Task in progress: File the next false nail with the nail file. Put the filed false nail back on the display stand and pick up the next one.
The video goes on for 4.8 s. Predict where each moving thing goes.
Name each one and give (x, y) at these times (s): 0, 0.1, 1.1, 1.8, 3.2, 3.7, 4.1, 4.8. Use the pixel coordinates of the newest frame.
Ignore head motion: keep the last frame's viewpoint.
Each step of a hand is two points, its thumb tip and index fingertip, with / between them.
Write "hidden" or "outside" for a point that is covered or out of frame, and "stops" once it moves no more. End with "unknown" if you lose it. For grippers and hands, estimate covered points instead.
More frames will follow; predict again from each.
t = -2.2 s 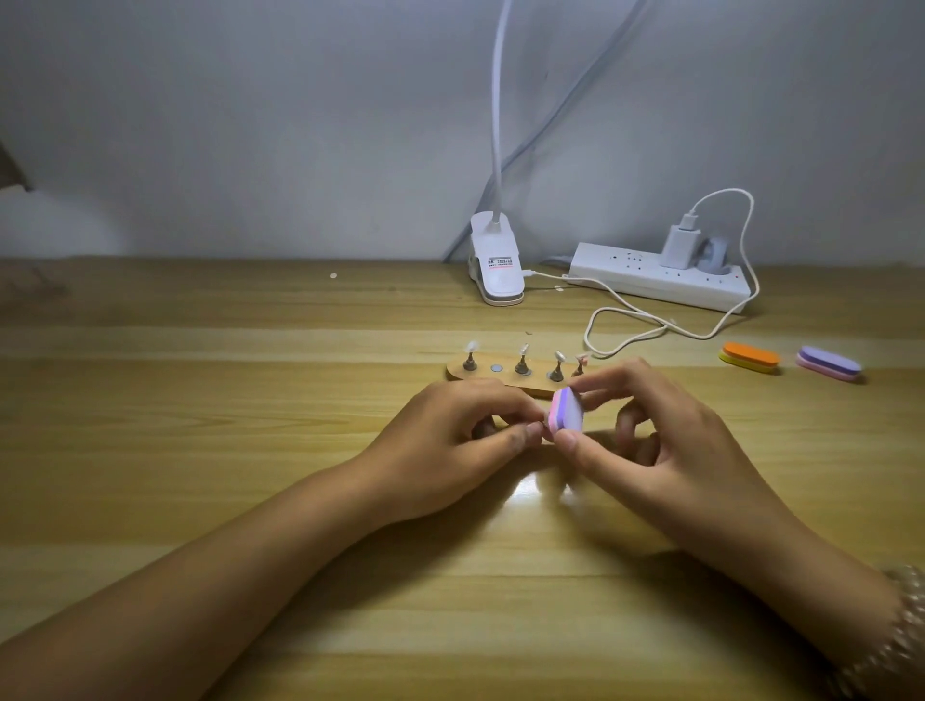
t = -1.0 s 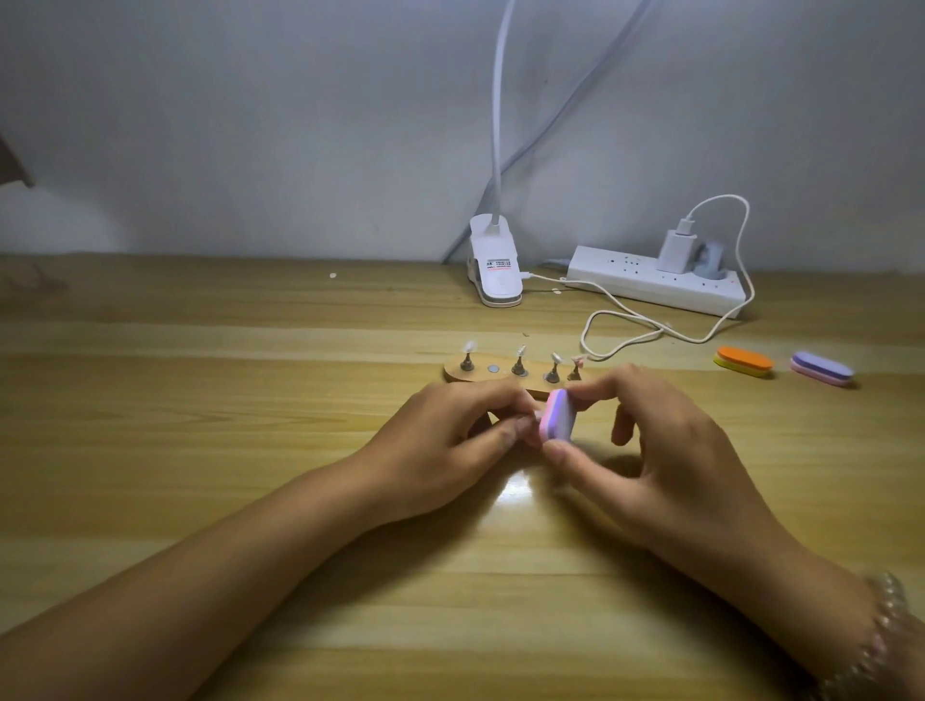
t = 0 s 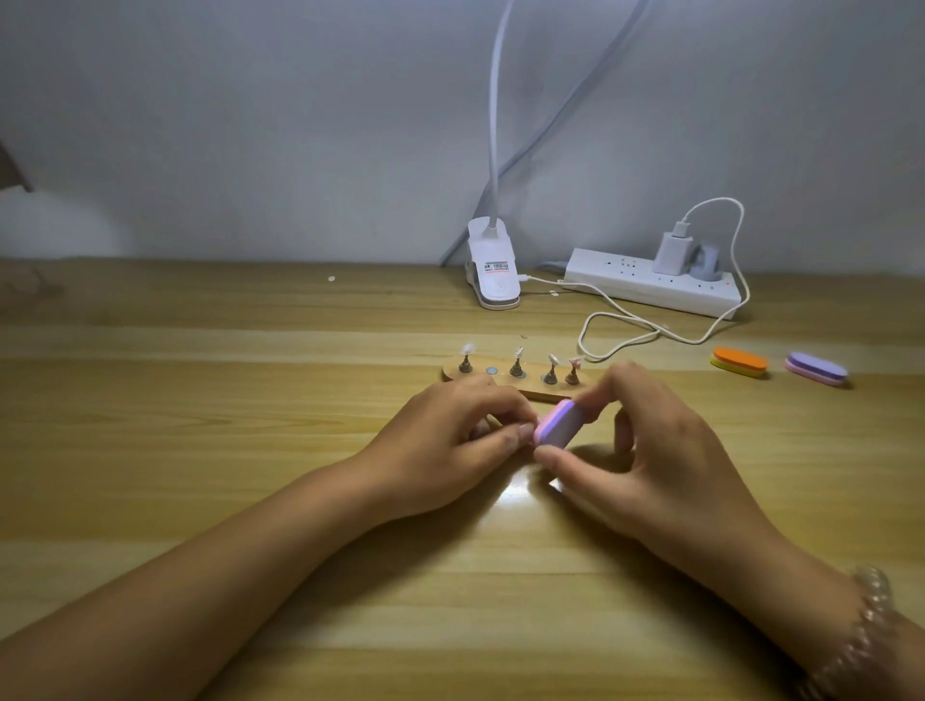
purple and pink nail buffer: (558, 423) (560, 423) (565, 417) (541, 442) (554, 423) (543, 447) (565, 422) (550, 447)
left hand: (529, 431)/(541, 438) (529, 431)/(539, 439) (528, 428)/(543, 436) (525, 429)/(536, 435) (521, 437)/(539, 437) (525, 446)/(536, 440) (534, 448)/(542, 440) (533, 442)/(551, 416)
right hand: (542, 464)/(584, 424) (540, 465)/(581, 425) (544, 455)/(589, 424) (529, 476)/(566, 439) (542, 458)/(571, 425) (530, 475)/(564, 441) (550, 449)/(579, 420) (540, 481)/(567, 440)

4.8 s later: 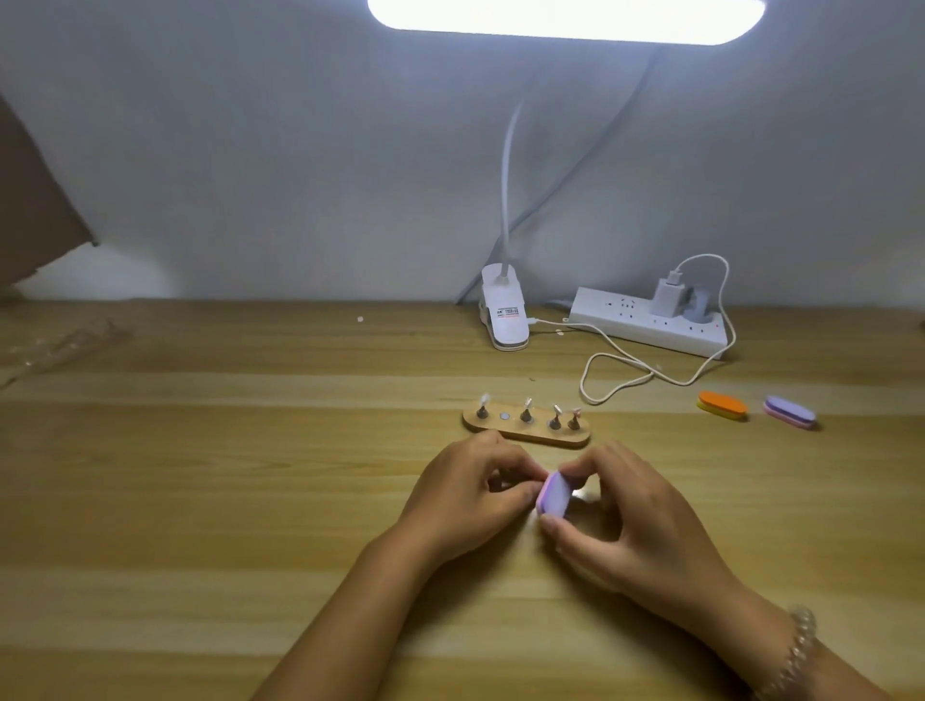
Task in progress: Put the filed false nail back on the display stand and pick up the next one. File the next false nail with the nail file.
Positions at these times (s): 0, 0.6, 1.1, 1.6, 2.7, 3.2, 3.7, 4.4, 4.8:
purple and pink nail buffer: (554, 494) (568, 474) (558, 478) (553, 471) (553, 467) (550, 470) (548, 478) (572, 449) (559, 459)
left hand: (540, 486)/(555, 464) (539, 488)/(548, 476) (537, 480)/(547, 473) (533, 476)/(544, 468) (528, 464)/(540, 462) (534, 467)/(546, 465) (535, 467)/(549, 463) (531, 461)/(542, 462) (534, 472)/(548, 466)
right hand: (546, 522)/(567, 489) (557, 499)/(582, 476) (550, 499)/(577, 475) (544, 500)/(567, 471) (545, 501)/(566, 466) (544, 500)/(563, 467) (542, 506)/(561, 472) (560, 472)/(580, 447) (546, 479)/(564, 456)

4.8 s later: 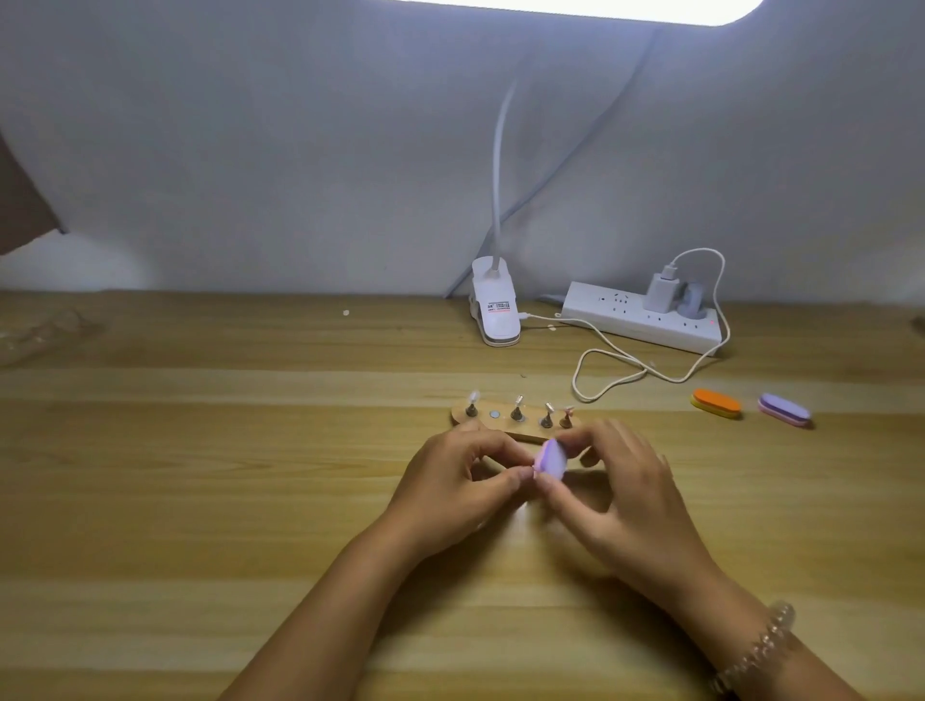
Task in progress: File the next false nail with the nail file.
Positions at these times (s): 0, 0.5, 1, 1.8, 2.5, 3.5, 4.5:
purple and pink nail buffer: (551, 460) (573, 444) (557, 460) (575, 444) (560, 480) (547, 459) (542, 483)
left hand: (525, 472)/(539, 467) (526, 460)/(533, 461) (528, 476)/(542, 471) (533, 470)/(541, 471) (513, 449)/(525, 453) (512, 458)/(529, 465) (529, 485)/(537, 483)
right hand: (537, 481)/(556, 457) (559, 464)/(574, 440) (541, 489)/(560, 457) (564, 471)/(583, 438) (552, 503)/(539, 448) (533, 487)/(547, 454) (517, 516)/(554, 482)

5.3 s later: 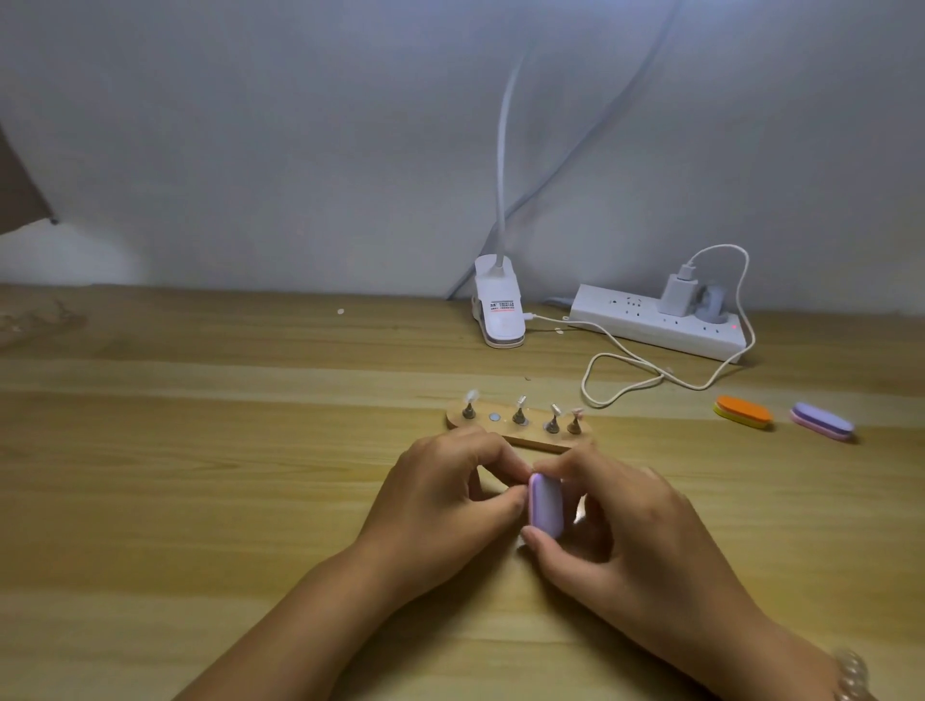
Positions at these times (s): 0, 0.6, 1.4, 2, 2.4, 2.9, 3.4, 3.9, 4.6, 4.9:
purple and pink nail buffer: (545, 504) (542, 481) (553, 476) (563, 454) (545, 477) (557, 464) (562, 458) (557, 470) stops
left hand: (526, 495)/(536, 489) (528, 493)/(530, 488) (528, 476)/(541, 474) (531, 475)/(548, 468) (525, 483)/(556, 461) (532, 479)/(547, 470) stops
right hand: (526, 540)/(540, 494) (523, 508)/(536, 460) (524, 509)/(550, 469) (537, 489)/(560, 447) (529, 510)/(537, 456) (532, 493)/(553, 452) (549, 493)/(560, 458) (531, 507)/(563, 465) (536, 494)/(552, 460) (532, 497)/(552, 462)

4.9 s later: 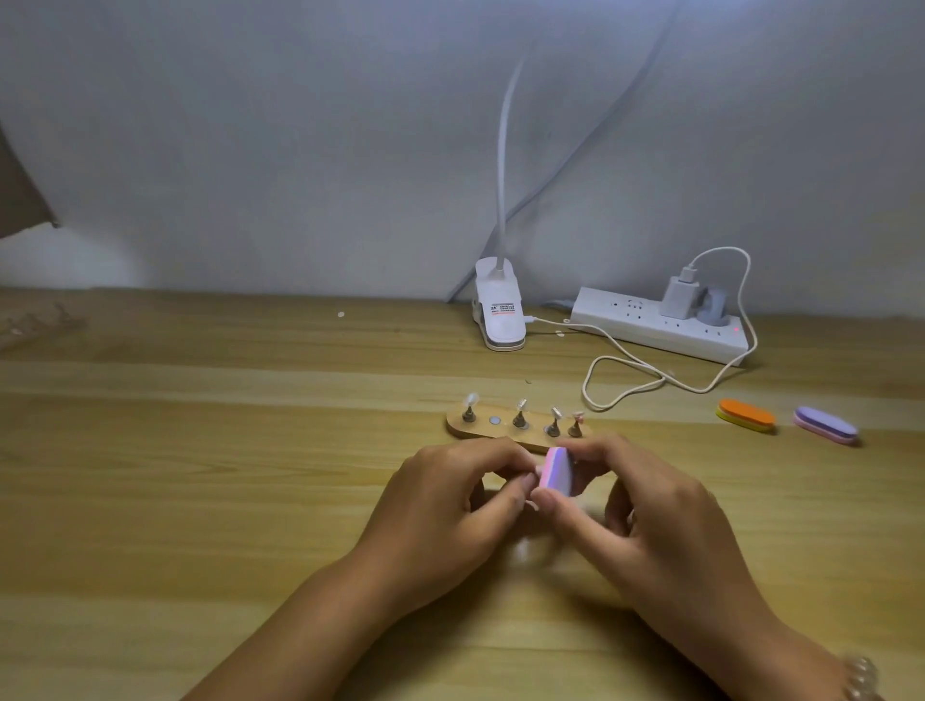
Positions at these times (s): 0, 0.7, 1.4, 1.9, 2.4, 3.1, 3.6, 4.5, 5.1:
purple and pink nail buffer: (555, 471) (544, 476) (562, 467) (554, 476) (539, 499) (560, 474) (554, 476) (576, 456) (599, 453)
left hand: (529, 483)/(547, 481) (526, 480)/(540, 476) (539, 495)/(533, 486) (533, 490)/(545, 480) (528, 492)/(564, 471) (529, 479)/(548, 473) (539, 491)/(553, 469) (528, 483)/(540, 474) (527, 487)/(536, 478)
right hand: (532, 502)/(552, 466) (529, 506)/(542, 457) (539, 496)/(567, 476) (531, 505)/(562, 480) (518, 533)/(548, 492) (534, 505)/(566, 470) (541, 500)/(552, 469) (559, 476)/(574, 458) (572, 472)/(594, 437)

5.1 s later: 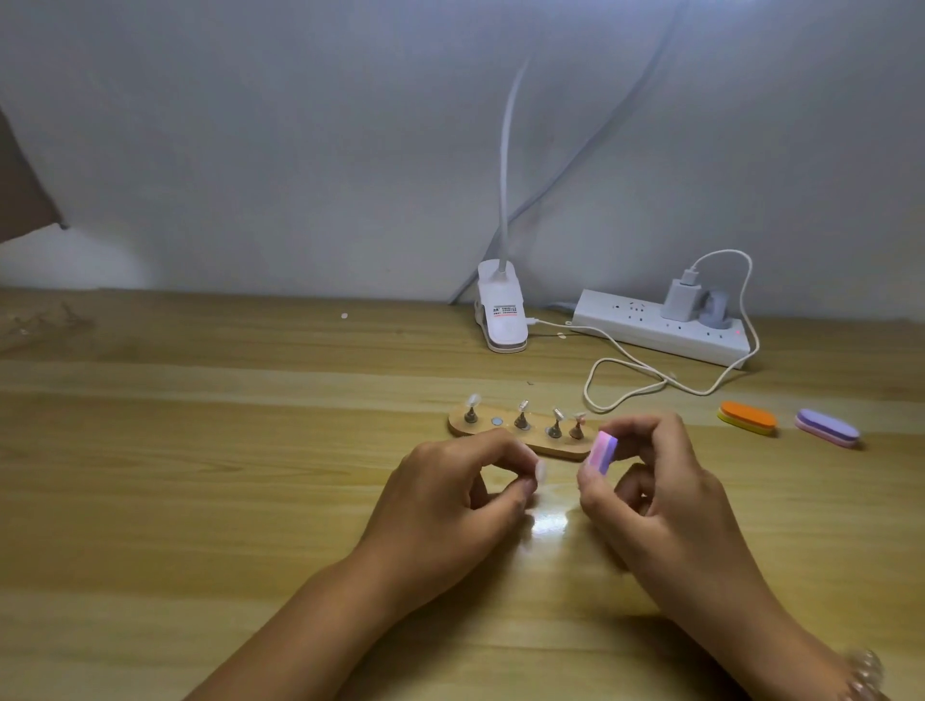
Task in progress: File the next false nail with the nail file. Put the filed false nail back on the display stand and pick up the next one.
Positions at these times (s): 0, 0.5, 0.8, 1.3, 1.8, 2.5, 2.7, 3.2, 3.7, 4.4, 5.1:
purple and pink nail buffer: (600, 454) (605, 502) (613, 498) (613, 501) (616, 500) (618, 499) (613, 499) (606, 500) (599, 481) (548, 466) (539, 498)
false nail on metal holder: (538, 471) (544, 480) (547, 477) (549, 478) (549, 475) (499, 431) stops
false nail on metal holder: (522, 416) (522, 416) (522, 416) (522, 416) (522, 416) (557, 467) (552, 473) (547, 476) (555, 493) (529, 466) hidden
wooden nail display stand: (520, 431) (520, 431) (520, 431) (531, 458) (555, 480) (529, 455) (519, 440) stops
left hand: (528, 488)/(538, 479) (540, 491)/(549, 478) (477, 449)/(450, 408) (524, 480)/(493, 441) (549, 506)/(523, 452) (506, 471)/(488, 431) (490, 449)/(455, 391) (552, 495)/(541, 479) (555, 503)/(555, 491) (525, 471)/(544, 469) (530, 483)/(547, 487)
right hand: (573, 473)/(595, 438) (540, 511)/(548, 483) (547, 502)/(560, 483) (547, 504)/(559, 485) (548, 502)/(558, 476) (557, 496)/(561, 472) (552, 497)/(554, 473) (539, 500)/(543, 472) (581, 489)/(601, 461) (540, 495)/(521, 413) (529, 531)/(537, 479)

